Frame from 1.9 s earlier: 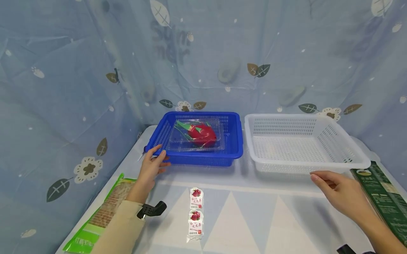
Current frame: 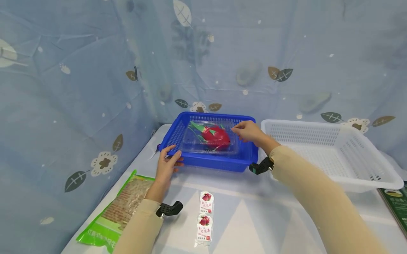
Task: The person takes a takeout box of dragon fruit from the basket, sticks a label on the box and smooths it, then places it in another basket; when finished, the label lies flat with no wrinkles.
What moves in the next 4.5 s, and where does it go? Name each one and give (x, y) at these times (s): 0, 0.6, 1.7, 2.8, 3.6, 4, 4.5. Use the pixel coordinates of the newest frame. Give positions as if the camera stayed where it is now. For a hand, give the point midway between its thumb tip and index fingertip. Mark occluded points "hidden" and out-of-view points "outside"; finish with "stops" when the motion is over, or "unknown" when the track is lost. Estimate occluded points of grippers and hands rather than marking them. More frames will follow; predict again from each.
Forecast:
clear plastic box of dragon fruit: (211, 137) (211, 137) (209, 137) (209, 136) (224, 130) (236, 135) (257, 153)
right hand: (231, 131) (224, 128) (222, 128) (220, 127) (239, 120) (255, 127) (280, 145)

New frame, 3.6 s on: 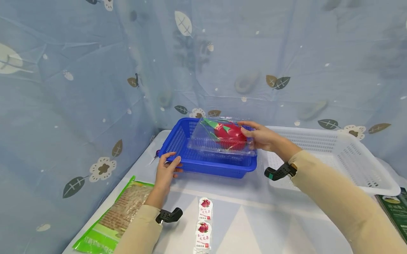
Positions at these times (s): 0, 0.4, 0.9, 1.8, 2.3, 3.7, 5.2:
clear plastic box of dragon fruit: (223, 136) (235, 141) (256, 159) (293, 216) stops
left hand: (176, 156) (176, 155) (175, 155) (172, 155) (172, 155) (182, 179) (205, 219)
right hand: (238, 127) (253, 133) (279, 151) (321, 208) stops

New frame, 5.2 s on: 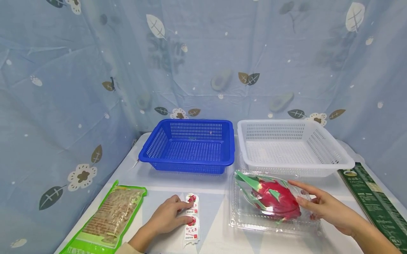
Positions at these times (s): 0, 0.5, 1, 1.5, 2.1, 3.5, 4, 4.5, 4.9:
dragon fruit label sticker: (191, 228) (190, 229) (197, 218) (201, 210) (211, 212) (226, 222) stops
label backing strip with sticker: (192, 216) (192, 218) (197, 208) (199, 200) (209, 202) (221, 209) stops
left hand: (192, 213) (192, 218) (194, 210) (196, 201) (208, 203) (223, 210) (220, 204) stops
right hand: (292, 190) (292, 190) (292, 189) (292, 189) (264, 194) (224, 209) (224, 210) stops

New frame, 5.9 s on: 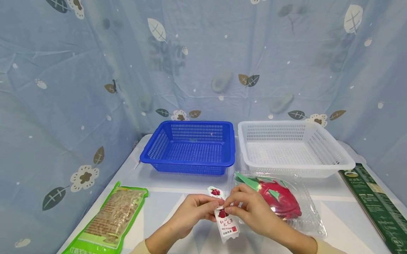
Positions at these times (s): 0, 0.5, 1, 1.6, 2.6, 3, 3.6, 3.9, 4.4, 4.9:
dragon fruit label sticker: (226, 222) (228, 222) (226, 222) (223, 218) (228, 221) (232, 218) (245, 211) (251, 205) (256, 202) (264, 197)
label backing strip with sticker: (220, 208) (218, 210) (221, 209) (221, 206) (204, 210) (202, 211) (200, 215) (199, 214) (200, 215) (204, 209)
left hand: (219, 205) (219, 203) (218, 201) (216, 200) (202, 204) (198, 205) (196, 207) (196, 204) (195, 207) (196, 199)
right hand: (223, 212) (223, 215) (223, 216) (224, 211) (228, 210) (231, 209) (244, 205) (250, 201) (256, 197) (265, 193)

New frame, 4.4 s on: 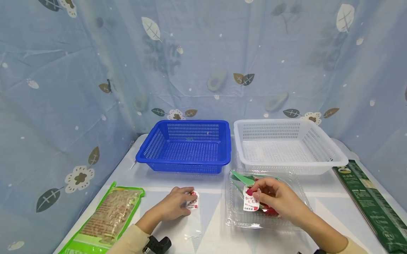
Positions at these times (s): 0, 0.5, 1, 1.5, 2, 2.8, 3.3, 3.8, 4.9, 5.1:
dragon fruit label sticker: (251, 199) (260, 195) (269, 185) (273, 182) (274, 181) (278, 187) (278, 187) (278, 191) stops
label backing strip with sticker: (193, 212) (201, 203) stops
left hand: (192, 206) (193, 197) (221, 186) (255, 187) (265, 181) (261, 179) (261, 180) (262, 180) (272, 191) (272, 191)
right hand: (251, 195) (260, 190) (270, 180) (273, 178) (276, 178) (279, 183) (278, 184) (277, 185) (276, 189) (277, 190)

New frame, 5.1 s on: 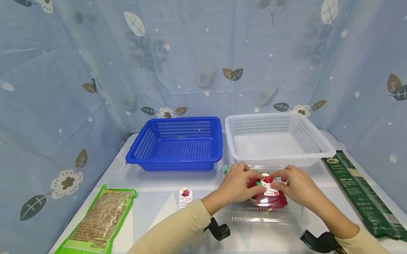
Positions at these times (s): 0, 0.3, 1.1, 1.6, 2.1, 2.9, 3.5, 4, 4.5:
left hand: (264, 185) (264, 184) (267, 189) (267, 192) (267, 192) (258, 183) (225, 175) stops
right hand: (269, 184) (271, 188) (271, 192) (272, 194) (273, 194) (285, 168) (295, 154) stops

